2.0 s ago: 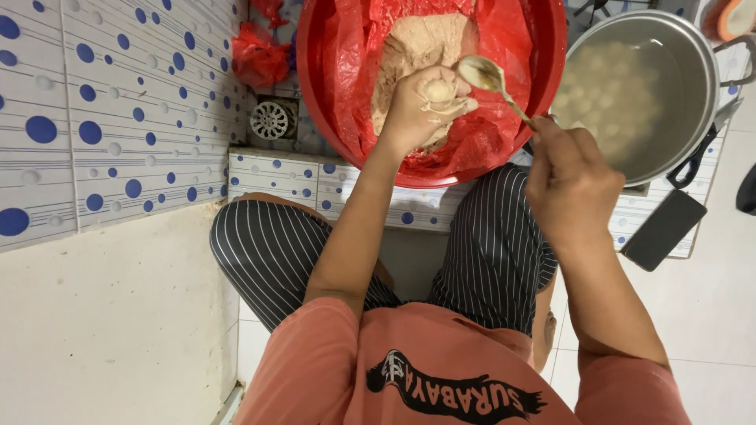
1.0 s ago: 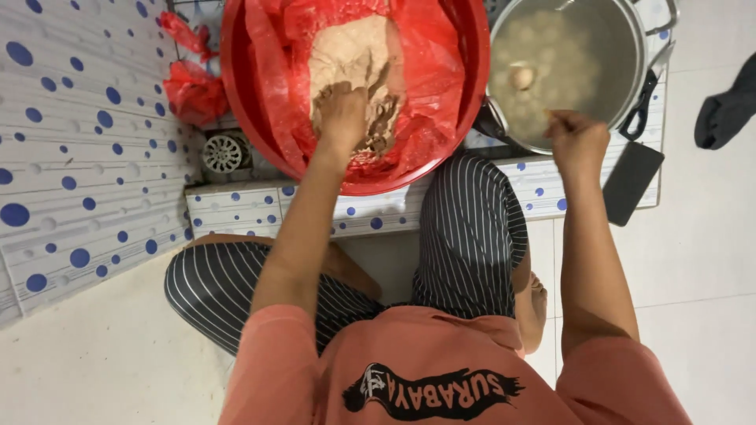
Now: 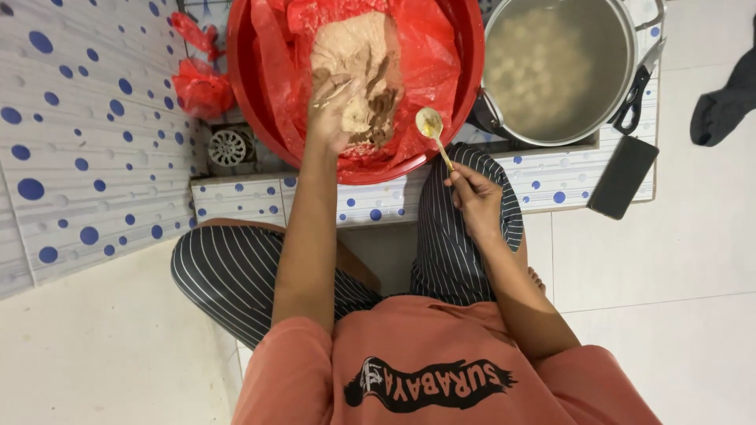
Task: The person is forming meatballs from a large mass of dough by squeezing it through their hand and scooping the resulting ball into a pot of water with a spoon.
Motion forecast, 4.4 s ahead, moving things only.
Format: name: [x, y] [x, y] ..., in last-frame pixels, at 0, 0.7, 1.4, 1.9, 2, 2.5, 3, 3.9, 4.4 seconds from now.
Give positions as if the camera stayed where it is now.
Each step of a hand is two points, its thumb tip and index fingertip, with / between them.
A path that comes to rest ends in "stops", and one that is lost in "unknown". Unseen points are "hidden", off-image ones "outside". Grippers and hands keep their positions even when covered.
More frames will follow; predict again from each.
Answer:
gold metal spoon: [438, 142] [438, 139] [436, 137] [437, 136] [437, 136] [441, 93] [378, 72] [542, 79] [518, 74]
beige meatball: hidden hidden [354, 86] [353, 84] [353, 84] [353, 85] [352, 86] [533, 61] hidden
left hand: [360, 81]/[351, 80] [371, 79]/[369, 89] [388, 93]/[376, 78] [363, 70]/[376, 88] [386, 82]/[378, 66] [357, 69]/[366, 62] [389, 92]/[375, 90] [356, 120]/[360, 98] [360, 112]/[360, 102]
right hand: [453, 174]/[451, 162] [451, 171]/[449, 160] [451, 169]/[448, 159] [451, 169]/[450, 159] [450, 170]/[450, 158] [465, 133]/[463, 118] [440, 111]/[412, 92] [557, 106]/[549, 101] [530, 114]/[528, 125]

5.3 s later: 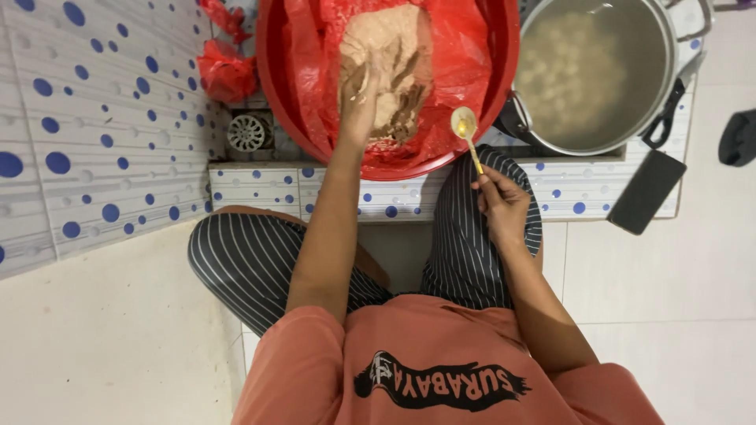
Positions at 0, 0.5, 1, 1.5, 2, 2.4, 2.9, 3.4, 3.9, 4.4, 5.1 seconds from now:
gold metal spoon: [470, 142] [469, 141] [469, 139] [475, 99] [412, 73] [422, 115] [573, 73] [430, 141] [434, 152] [449, 152] [451, 148]
beige meatball: hidden [383, 79] [385, 77] [384, 80] [384, 80] [406, 101] hidden hidden hidden hidden hidden
left hand: [376, 58]/[378, 58] [417, 86]/[405, 75] [413, 85]/[403, 75] [421, 84]/[408, 64] [420, 90]/[415, 78] [404, 112]/[405, 94] [393, 99]/[391, 98] [422, 87]/[417, 80] [387, 88]/[371, 82] [387, 74]/[379, 92] [409, 82]/[402, 75]
right hand: [482, 177]/[481, 166] [481, 176]/[480, 165] [480, 174]/[479, 163] [500, 141]/[498, 124] [467, 120]/[446, 97] [455, 140]/[447, 127] [576, 105]/[576, 97] [465, 162]/[454, 151] [463, 177]/[457, 165] [471, 181]/[467, 169] [472, 177]/[469, 168]

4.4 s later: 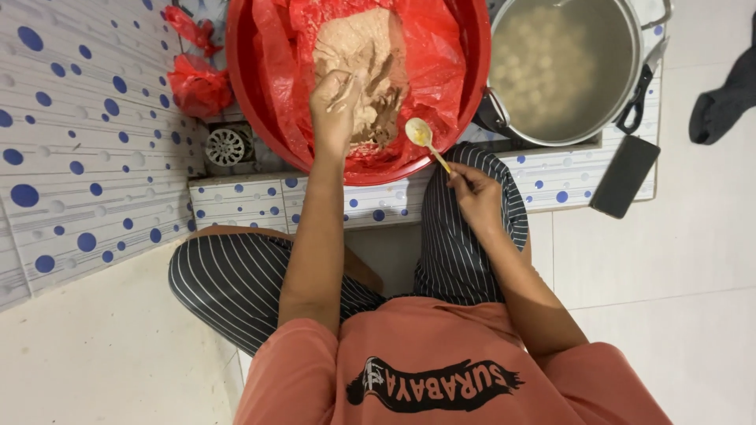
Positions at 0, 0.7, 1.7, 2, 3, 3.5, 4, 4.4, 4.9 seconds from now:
gold metal spoon: [430, 148] [432, 144] [405, 75] [414, 60] [409, 120] [548, 112] [425, 139] [412, 132] [438, 143]
beige meatball: hidden [350, 87] [350, 85] [359, 90] [392, 107] hidden hidden hidden hidden
left hand: [360, 74]/[354, 92] [383, 81]/[375, 74] [388, 93]/[377, 90] [369, 65]/[380, 81] [375, 112]/[373, 108] [366, 102]/[368, 102] [403, 115]/[397, 105] [396, 94]/[399, 107] [362, 94]/[347, 82]
right hand: [453, 175]/[449, 164] [454, 171]/[450, 162] [454, 114]/[438, 101] [460, 101]/[445, 87] [448, 147]/[437, 136] [570, 138]/[564, 129] [462, 160]/[450, 148] [446, 150]/[437, 142] [460, 171]/[456, 161]

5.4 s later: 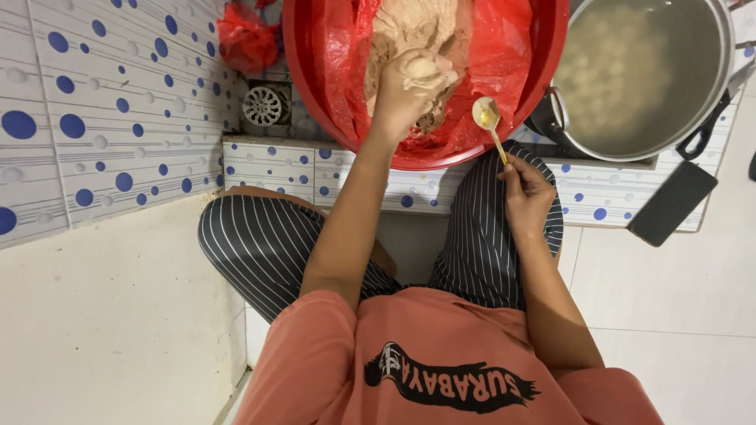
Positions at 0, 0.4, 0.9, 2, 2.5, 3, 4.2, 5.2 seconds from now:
gold metal spoon: [493, 131] [494, 130] [494, 131] [447, 89] [608, 83] [498, 115] [442, 105] [521, 96]
beige meatball: [423, 68] [420, 66] [416, 62] [425, 76] [600, 60] hidden hidden hidden
left hand: [446, 83]/[442, 61] [427, 38]/[440, 42] [447, 68]/[435, 73] [441, 85]/[446, 85] [418, 87]/[426, 86] [454, 81]/[446, 67] [407, 67]/[423, 72] [459, 78]/[456, 76]
right hand: [510, 167]/[507, 155] [511, 165]/[508, 153] [510, 166]/[508, 153] [482, 125]/[471, 111] [622, 121]/[614, 107] [526, 148]/[523, 136] [496, 144]/[475, 121] [539, 137]/[539, 123]

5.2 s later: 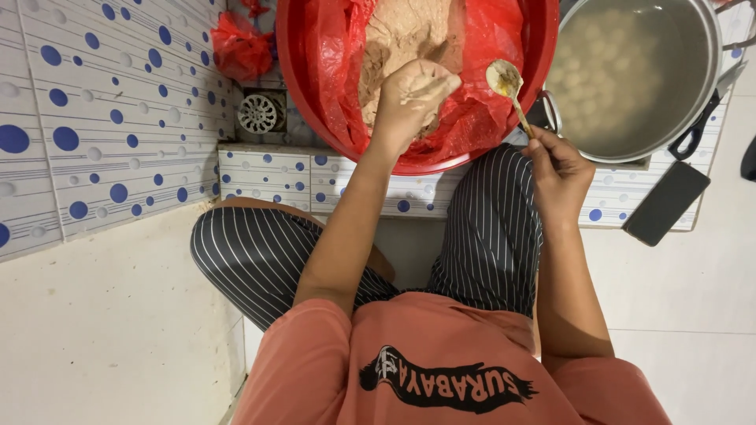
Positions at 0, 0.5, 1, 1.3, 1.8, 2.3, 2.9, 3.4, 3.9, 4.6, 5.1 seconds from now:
gold metal spoon: [515, 100] [515, 99] [515, 99] [515, 96] [461, 80] [487, 113] [627, 106] [653, 118] [609, 98] [616, 109] [591, 116]
beige meatball: hidden hidden [421, 80] [424, 81] [421, 83] [473, 91] hidden hidden hidden hidden hidden
left hand: [452, 84]/[450, 82] [443, 69]/[449, 74] [451, 89]/[440, 95] [455, 85]/[450, 73] [463, 95]/[454, 85] [422, 127]/[419, 120] [424, 91]/[455, 60] [426, 102]/[453, 60] [394, 100]/[393, 93] [423, 83]/[413, 70] [434, 85]/[413, 70]
right hand: [533, 141]/[533, 127] [534, 141]/[534, 126] [535, 140]/[535, 126] [537, 140]/[537, 126] [511, 128]/[492, 107] [517, 145]/[509, 135] [633, 143]/[631, 126] [657, 152]/[656, 139] [625, 122]/[618, 113] [630, 142]/[629, 133] [580, 156]/[583, 148]

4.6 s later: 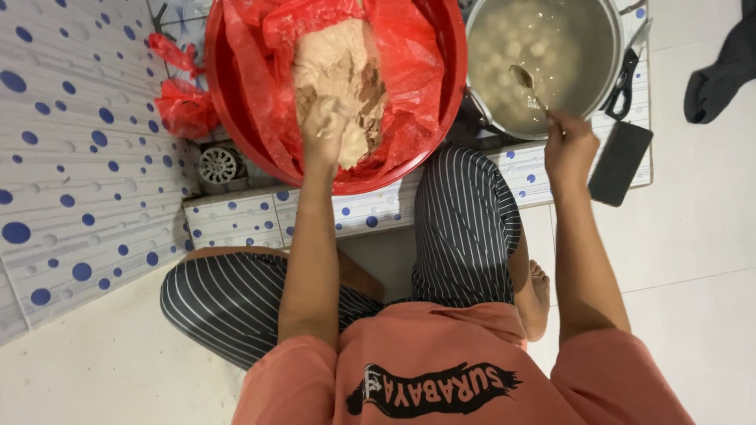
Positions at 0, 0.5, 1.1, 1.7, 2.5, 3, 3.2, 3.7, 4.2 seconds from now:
gold metal spoon: [533, 92] [510, 104] [509, 93] [501, 75] [375, 78] [346, 104] [372, 116] [542, 62] [490, 118]
beige meatball: hidden [329, 108] [335, 101] [339, 92] [337, 94] [334, 97] [355, 105] [524, 60] hidden
left hand: [348, 108]/[336, 99] [357, 108]/[336, 99] [357, 107]/[348, 91] [362, 104]/[349, 74] [368, 100]/[352, 78] [355, 105]/[345, 98] [358, 118]/[350, 106] [348, 127]/[347, 130] [356, 99]/[363, 95]
right hand: [554, 119]/[550, 111] [511, 142]/[512, 134] [509, 134]/[509, 127] [507, 121]/[504, 114] [425, 111]/[404, 100] [391, 127]/[372, 114] [406, 132]/[399, 128] [555, 90]/[553, 82] [507, 159]/[498, 166]

